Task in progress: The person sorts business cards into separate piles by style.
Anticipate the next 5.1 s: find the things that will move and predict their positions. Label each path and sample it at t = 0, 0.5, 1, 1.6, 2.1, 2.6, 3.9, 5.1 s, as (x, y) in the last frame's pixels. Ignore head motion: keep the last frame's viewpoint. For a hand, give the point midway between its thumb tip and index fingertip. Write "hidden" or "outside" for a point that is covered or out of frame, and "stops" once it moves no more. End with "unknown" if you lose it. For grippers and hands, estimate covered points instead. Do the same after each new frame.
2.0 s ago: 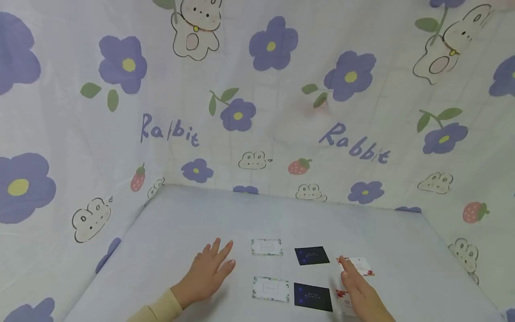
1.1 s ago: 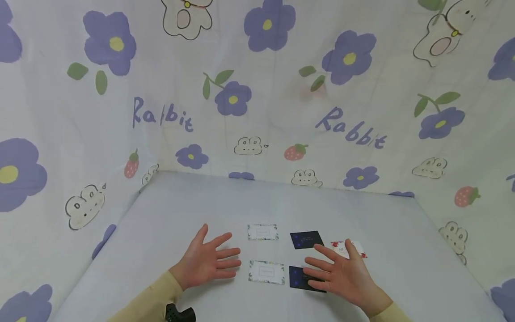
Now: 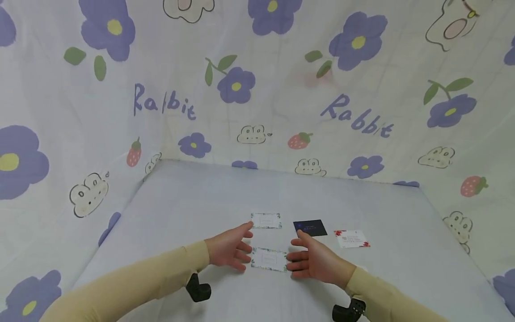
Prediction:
white business card with green floral border: (269, 259) (268, 259) (266, 257) (263, 256) (263, 255) (262, 257) (267, 265) (268, 270)
left hand: (257, 225) (255, 225) (250, 222) (244, 221) (243, 222) (243, 223) (250, 231) (225, 206)
right hand: (295, 230) (295, 231) (291, 228) (287, 230) (284, 237) (282, 240) (291, 241) (339, 220)

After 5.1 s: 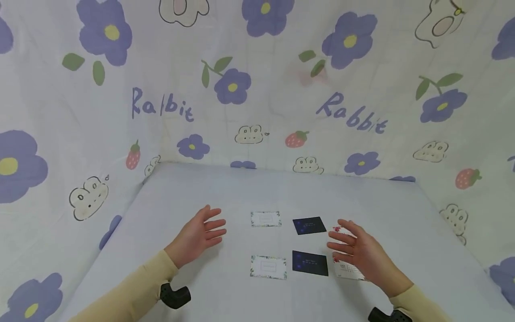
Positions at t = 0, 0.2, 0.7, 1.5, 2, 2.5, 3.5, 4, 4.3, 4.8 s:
white business card with green floral border: (266, 218) (266, 218) (266, 218) (266, 218) (266, 218) (266, 218) (271, 230) (269, 258) (269, 263) (269, 266)
left hand: (224, 205) (215, 198) unknown
right hand: (337, 215) (355, 214) (358, 216) (327, 203) (295, 200) (286, 200) (292, 211) (293, 238) (293, 242) (293, 245)

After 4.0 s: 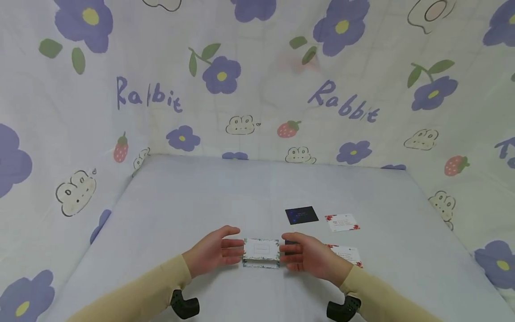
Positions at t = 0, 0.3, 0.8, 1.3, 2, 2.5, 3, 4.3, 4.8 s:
left hand: (243, 223) (243, 228) (244, 231) (244, 231) (244, 231) (243, 231) (235, 224) (222, 208) (269, 218)
right hand: (285, 229) (285, 233) (285, 236) (285, 237) (285, 237) (289, 235) (306, 229) (353, 224) (330, 225)

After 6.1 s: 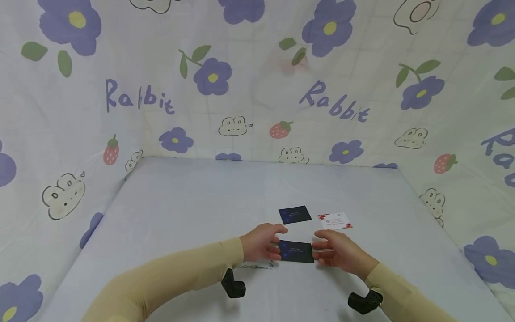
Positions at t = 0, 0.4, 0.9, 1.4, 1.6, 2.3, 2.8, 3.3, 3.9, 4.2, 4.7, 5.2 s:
left hand: (284, 224) (284, 232) (284, 234) (279, 230) (265, 226) (216, 212) (219, 211) (235, 208) (271, 200) (277, 199) stops
right hand: (314, 227) (314, 232) (314, 234) (319, 233) (328, 232) (357, 232) (357, 230) (344, 219) (322, 200) (315, 197) (308, 197) (313, 201)

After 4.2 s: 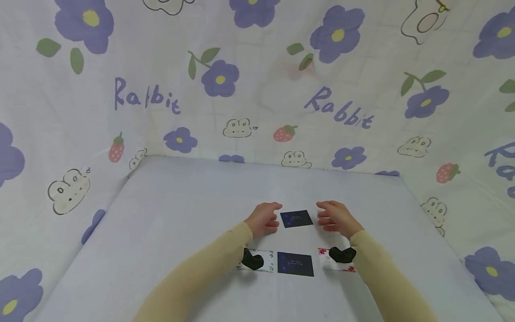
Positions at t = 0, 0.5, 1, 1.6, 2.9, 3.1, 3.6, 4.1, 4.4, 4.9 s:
dark navy business card: (296, 218) (294, 218) (294, 223) (299, 243) (299, 265) (301, 265) (301, 265) (302, 267) (306, 264) (306, 264)
left hand: (279, 202) (279, 200) (279, 202) (279, 220) (278, 239) (278, 239) (278, 239) (278, 237) (280, 235) (289, 225)
right hand: (318, 201) (310, 201) (315, 205) (322, 224) (318, 241) (318, 241) (318, 241) (320, 241) (323, 240) (338, 232)

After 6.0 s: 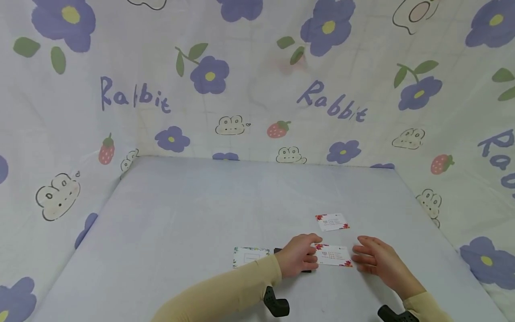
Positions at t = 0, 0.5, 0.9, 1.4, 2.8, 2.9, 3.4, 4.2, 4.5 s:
left hand: (318, 231) (318, 232) (319, 232) (321, 233) (316, 239) (316, 239) (316, 240) (271, 219) (244, 214)
right hand: (354, 230) (352, 230) (353, 231) (355, 233) (353, 237) (353, 237) (353, 238) (363, 241) (368, 240)

